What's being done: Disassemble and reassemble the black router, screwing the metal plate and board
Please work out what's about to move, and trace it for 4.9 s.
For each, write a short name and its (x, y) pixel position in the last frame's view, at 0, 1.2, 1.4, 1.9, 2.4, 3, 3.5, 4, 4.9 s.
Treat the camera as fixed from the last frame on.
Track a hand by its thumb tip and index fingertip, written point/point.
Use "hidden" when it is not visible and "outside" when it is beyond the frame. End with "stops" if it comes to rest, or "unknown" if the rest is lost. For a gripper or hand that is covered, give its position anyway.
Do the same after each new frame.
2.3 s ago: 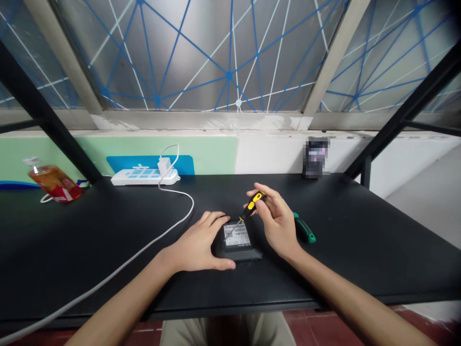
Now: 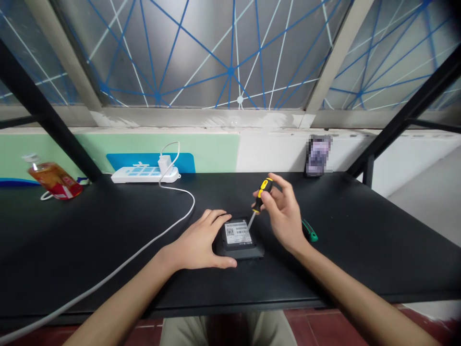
yellow and black screwdriver: (259, 202) (282, 224) stops
green and black screwdriver: (308, 229) (308, 229) (308, 229) (296, 212) (298, 234) (296, 232) (270, 229) (297, 237) (290, 210)
right hand: (263, 193)/(267, 176) (272, 201)/(276, 191) (289, 218)/(297, 205) (311, 222)/(305, 213) (321, 240)/(307, 226) (317, 234)/(302, 223) (293, 230)/(283, 223) (314, 245)/(304, 233) (302, 219)/(294, 207)

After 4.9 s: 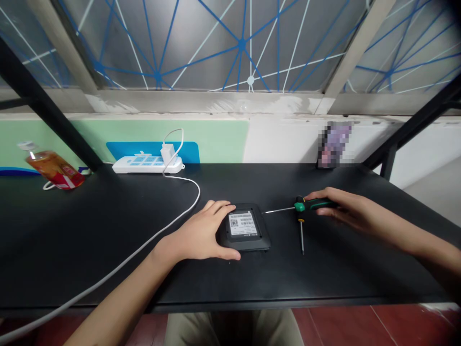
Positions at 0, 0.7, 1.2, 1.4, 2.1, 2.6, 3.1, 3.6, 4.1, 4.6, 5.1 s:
green and black screwdriver: (308, 205) (308, 206) (299, 198) (296, 194) (310, 219) (334, 217) (333, 219) stops

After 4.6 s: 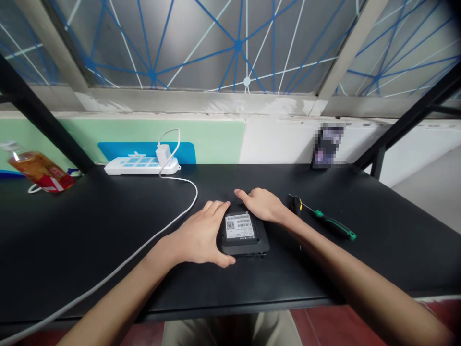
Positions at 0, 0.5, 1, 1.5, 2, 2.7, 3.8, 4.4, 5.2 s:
black router cover with label and metal plate: (241, 229) (241, 230) (241, 229) (244, 228) (245, 226) (246, 207) (260, 196) (268, 194) (248, 186)
router shell with green circuit board: hidden hidden hidden hidden hidden (244, 241) (209, 235) (205, 231) (205, 231)
left hand: (232, 263)/(235, 205) (232, 263)/(233, 204) (233, 263)/(232, 204) (241, 271)/(233, 199) (239, 259)/(235, 198) (241, 242)/(225, 184) (236, 226)/(234, 191) (260, 224)/(275, 171) (252, 208)/(248, 159)
right hand: (235, 188)/(248, 209) (243, 198)/(247, 207) (258, 264)/(244, 205) (258, 258)/(249, 194) (259, 257)/(252, 192) (258, 230)/(256, 168) (263, 216)/(272, 164) (262, 220)/(277, 162) (247, 217)/(259, 161)

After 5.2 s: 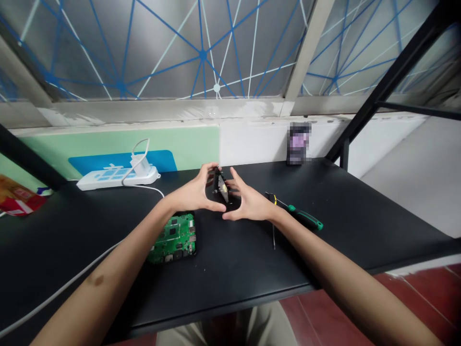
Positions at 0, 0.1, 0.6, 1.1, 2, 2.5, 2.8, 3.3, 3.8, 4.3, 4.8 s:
yellow and black screwdriver: (273, 213) (273, 213) (273, 213) (273, 213) (273, 213) (273, 213) (273, 213) (273, 213) (273, 213) (273, 216) (257, 196)
black router cover with label and metal plate: (222, 189) (221, 192) (216, 200) (215, 202) (216, 199) (218, 205) (221, 214) (227, 239) stops
left hand: (225, 210)/(221, 163) (220, 211)/(217, 168) (209, 222)/(211, 184) (210, 223)/(211, 181) (207, 201)/(207, 178) (213, 230)/(216, 186) (218, 240)/(213, 193) (226, 275)/(214, 215) (227, 270)/(218, 215) (227, 271)/(217, 215) (227, 273)/(222, 218)
right hand: (224, 220)/(233, 164) (225, 220)/(232, 166) (228, 221)/(223, 174) (227, 224)/(220, 174) (224, 220)/(222, 172) (229, 229)/(221, 175) (232, 225)/(224, 181) (254, 178)/(254, 180) (266, 186)/(276, 187) (263, 197)/(271, 193) (266, 176)/(266, 163)

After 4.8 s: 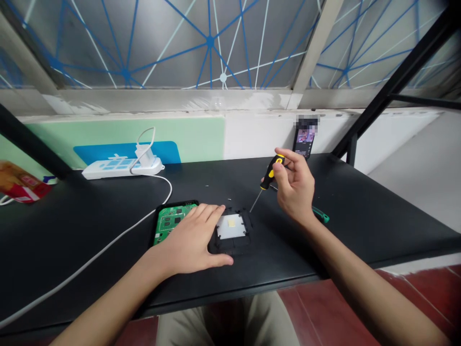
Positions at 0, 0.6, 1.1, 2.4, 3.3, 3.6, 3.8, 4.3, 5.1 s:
yellow and black screwdriver: hidden hidden hidden (228, 178) (237, 179) (242, 180) stops
right hand: (274, 165)/(273, 152) (258, 174)/(258, 157) (257, 174)/(258, 157) (247, 185)/(245, 168) (256, 178)/(242, 170) (246, 181)/(244, 171) (246, 179)/(245, 170) (254, 179)/(247, 171) (255, 178)/(246, 167)

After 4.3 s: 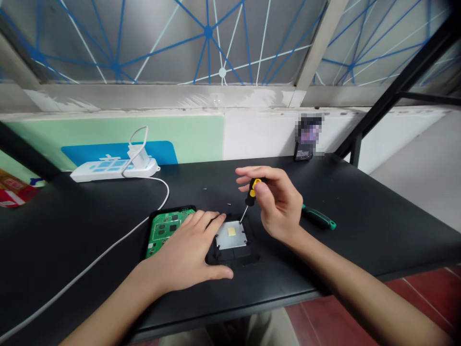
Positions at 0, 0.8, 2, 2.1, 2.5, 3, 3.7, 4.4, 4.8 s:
right hand: (257, 185)/(249, 177) (259, 185)/(249, 172) (264, 186)/(249, 170) (264, 186)/(251, 170) (259, 184)/(255, 165) (259, 182)/(254, 167) (274, 180)/(258, 167) (259, 184)/(256, 171) (276, 183)/(262, 168)

